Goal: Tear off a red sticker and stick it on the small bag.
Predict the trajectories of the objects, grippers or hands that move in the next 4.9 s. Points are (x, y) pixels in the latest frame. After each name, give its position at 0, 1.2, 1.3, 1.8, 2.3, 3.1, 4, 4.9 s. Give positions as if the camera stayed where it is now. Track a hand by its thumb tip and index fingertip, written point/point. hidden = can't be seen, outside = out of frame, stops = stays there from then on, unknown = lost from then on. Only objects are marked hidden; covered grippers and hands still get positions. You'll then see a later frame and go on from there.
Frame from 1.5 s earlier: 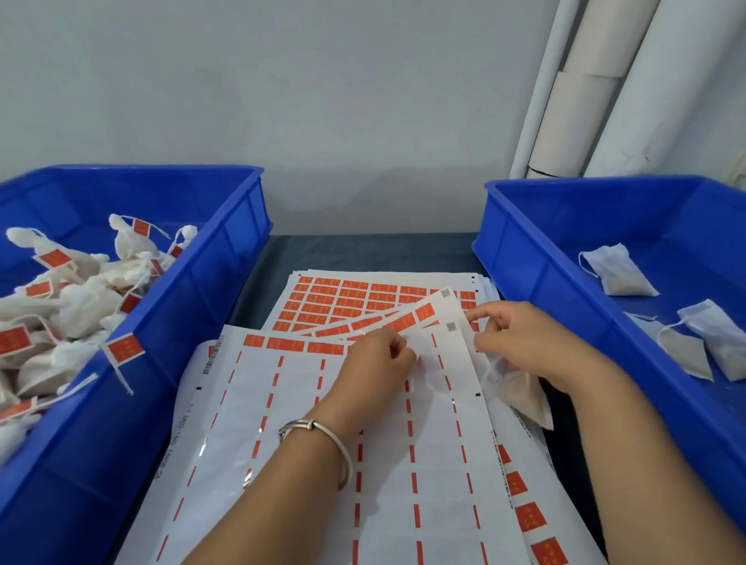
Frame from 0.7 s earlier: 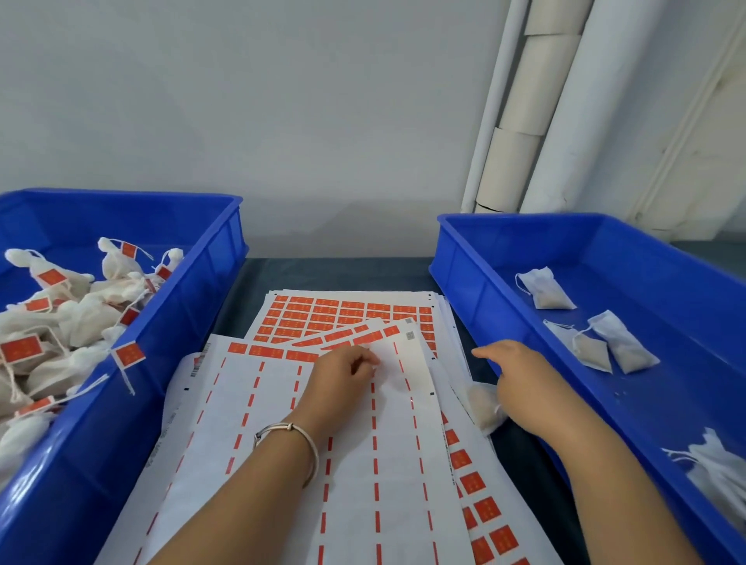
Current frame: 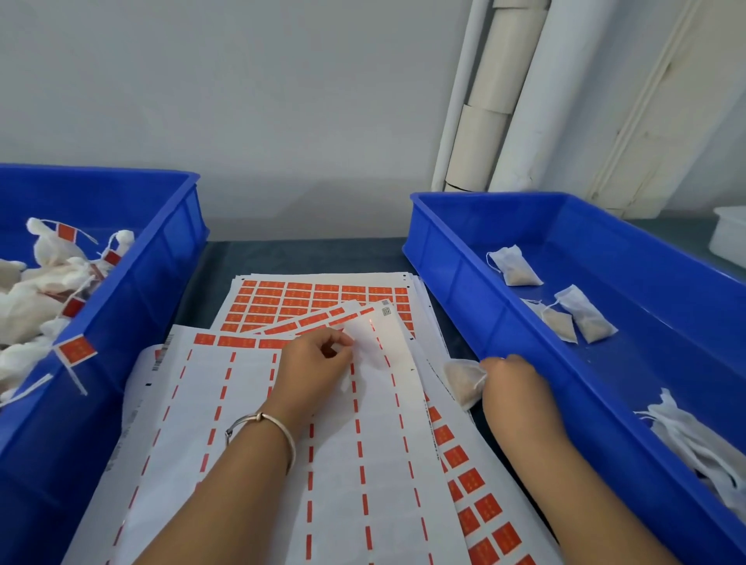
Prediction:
small white drawstring bag: (464, 381) (356, 381) (356, 381) (346, 381) (349, 406) (338, 400) (341, 403) (322, 393)
red sticker label: hidden (318, 338) (311, 341) (341, 329) (356, 359) (351, 345) (362, 350) (343, 341)
left hand: (349, 343)/(357, 341) (326, 338)/(312, 317) (315, 339)/(309, 329) (356, 324)/(366, 327) (350, 364)/(376, 357) (378, 347)/(373, 352) (367, 348)/(377, 353) (346, 334)/(350, 340)
right hand: (493, 395)/(490, 369) (387, 309)/(370, 318) (374, 309)/(357, 318) (355, 323)/(341, 316) (345, 333)/(330, 330) (353, 315)/(353, 330) (360, 318)/(351, 323) (335, 348)/(346, 288)

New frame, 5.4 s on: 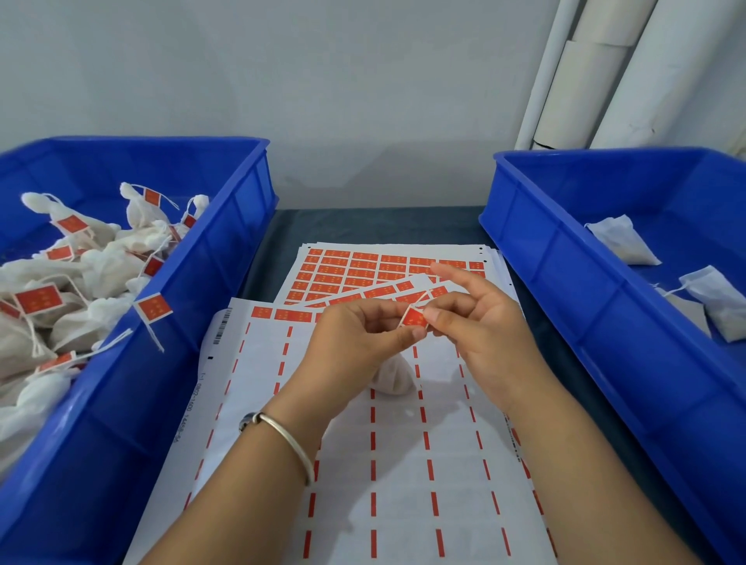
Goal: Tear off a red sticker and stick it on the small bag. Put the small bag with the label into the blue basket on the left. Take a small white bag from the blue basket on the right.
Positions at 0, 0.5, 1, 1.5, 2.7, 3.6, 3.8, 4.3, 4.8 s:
small white drawstring bag: (393, 373) (387, 374) (361, 322) (153, 152) hidden hidden hidden hidden hidden
red sticker label: (415, 319) (409, 321) (371, 257) (138, 61) hidden hidden hidden hidden hidden
small white drawstring bag: (688, 313) (688, 313) (688, 313) (688, 313) (688, 313) (713, 169) (576, 151) (387, 333) (416, 331)
left hand: (431, 322)/(429, 309) (416, 324)/(417, 310) (368, 245)/(371, 252) (126, 71)/(131, 78) (428, 448)/(416, 353) (432, 427)/(414, 352) (410, 335)/(396, 293) (373, 319)/(375, 307) (372, 331)/(377, 320)
right hand: (419, 306)/(429, 268) (412, 306)/(430, 263) (434, 287)/(414, 298) (421, 304)/(410, 310) (670, 247)/(650, 248) (731, 130)/(730, 136) (582, 113)/(592, 121) (410, 289)/(403, 300) (395, 316)/(392, 284)

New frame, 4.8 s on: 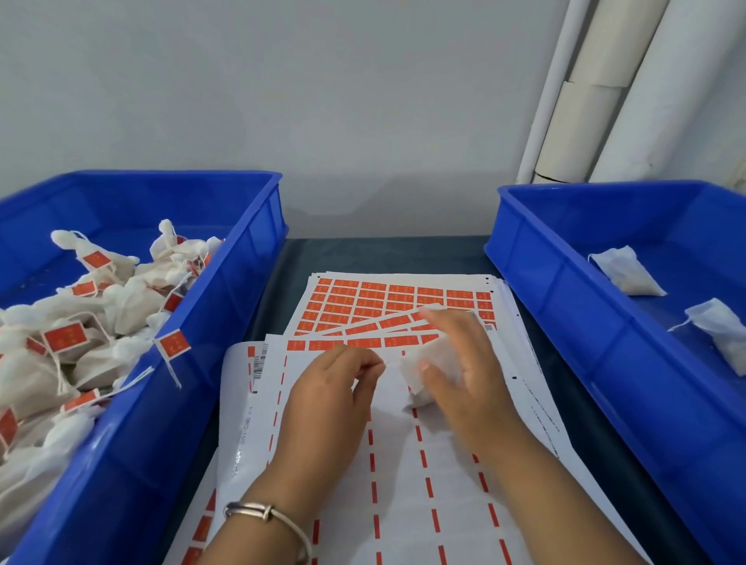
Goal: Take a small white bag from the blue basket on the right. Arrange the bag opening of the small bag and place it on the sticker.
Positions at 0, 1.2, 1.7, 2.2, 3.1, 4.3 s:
small white drawstring bag: (429, 370) (434, 384) (440, 365) (403, 409) (404, 381) (403, 399)
left hand: (383, 366)/(388, 355) (327, 340)/(324, 335) (410, 400)/(413, 404) (389, 367)/(395, 379) (374, 355)/(390, 367) (380, 364)/(377, 366)
right hand: (407, 353)/(404, 321) (409, 378)/(403, 399) (414, 352)/(404, 354) (375, 410)/(375, 410) (384, 372)/(383, 365) (387, 377)/(366, 376)

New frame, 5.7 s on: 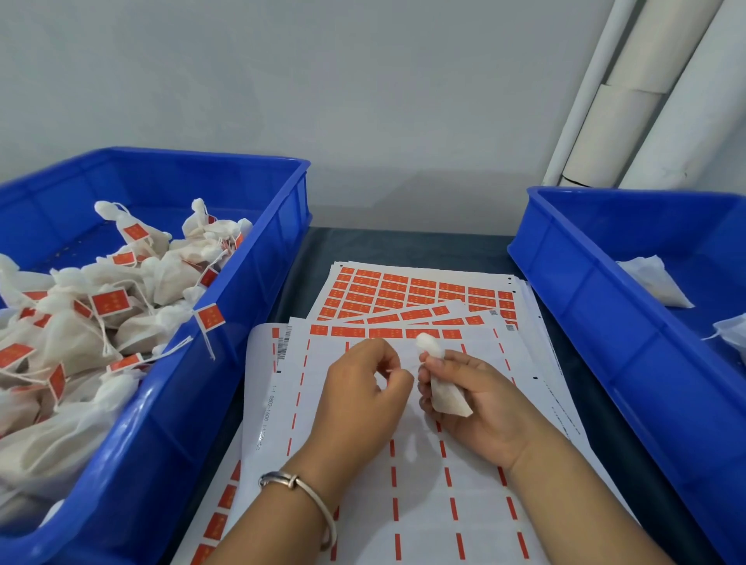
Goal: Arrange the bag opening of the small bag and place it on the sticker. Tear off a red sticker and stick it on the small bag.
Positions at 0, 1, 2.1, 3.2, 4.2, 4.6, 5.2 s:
small white drawstring bag: (443, 380) (446, 406) (511, 389) (509, 386) stops
left hand: (398, 363)/(404, 373) (385, 321)/(387, 324) (475, 349)/(448, 319) (472, 332)/(453, 327) (471, 341)/(455, 328) (463, 333)/(457, 329) (449, 321)/(447, 329)
right hand: (424, 364)/(409, 356) (414, 387)/(399, 366) (503, 329)/(513, 340) (507, 325)/(517, 334) (507, 328)/(510, 334) (504, 327)/(503, 330) (502, 326)/(509, 335)

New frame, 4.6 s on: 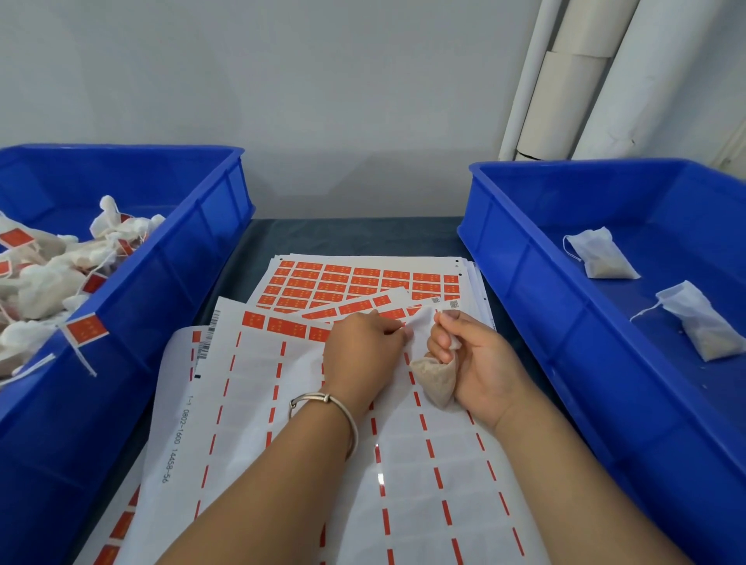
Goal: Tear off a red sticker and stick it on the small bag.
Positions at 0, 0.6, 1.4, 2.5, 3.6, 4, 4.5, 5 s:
small white drawstring bag: (436, 377) (436, 377) (439, 362) (433, 361) (419, 363) (421, 363) (432, 354) (421, 349)
red sticker label: hidden hidden (406, 293) (444, 302) (465, 310) (466, 311) (466, 311) (451, 298)
left hand: (403, 321)/(399, 318) (387, 310)/(388, 319) (385, 284)/(402, 286) (427, 289)/(447, 295) (462, 297)/(468, 300) (474, 314)/(474, 302) (463, 299)/(467, 277) (442, 288)/(445, 294)
right hand: (437, 313)/(432, 317) (434, 312)/(437, 321) (437, 298)/(438, 300) (460, 283)/(457, 285) (471, 275)/(464, 284) (473, 275)/(463, 284) (464, 276)/(458, 275) (435, 301)/(476, 243)

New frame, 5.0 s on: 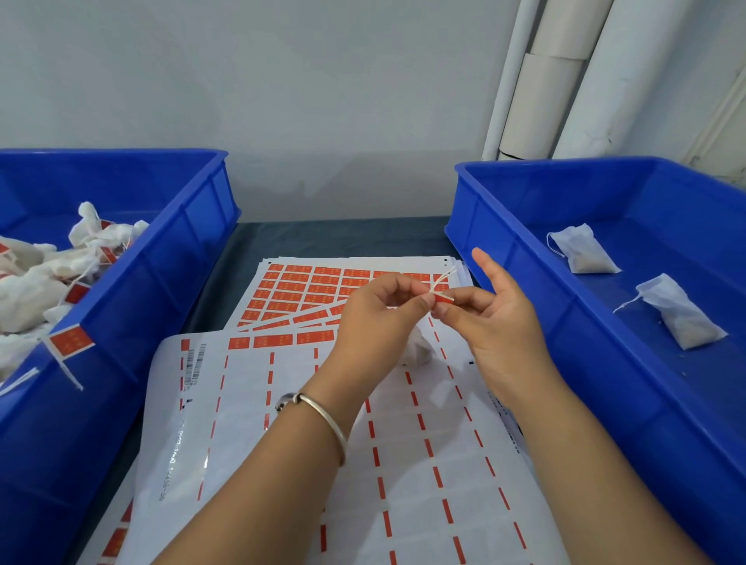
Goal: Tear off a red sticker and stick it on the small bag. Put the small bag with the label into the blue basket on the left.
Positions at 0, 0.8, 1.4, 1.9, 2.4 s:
small white drawstring bag: (415, 348) (432, 344) (417, 312) (122, 173) (43, 228)
red sticker label: (443, 297) (451, 289) (417, 280) (100, 95) outside
left hand: (433, 288)/(437, 293) (444, 304)/(446, 308) (400, 255)/(412, 261) (72, 95)/(83, 102) outside
right hand: (427, 300)/(466, 242) (441, 291)/(484, 238) (413, 288)/(447, 238) (275, 386)/(288, 347) (263, 426)/(273, 387)

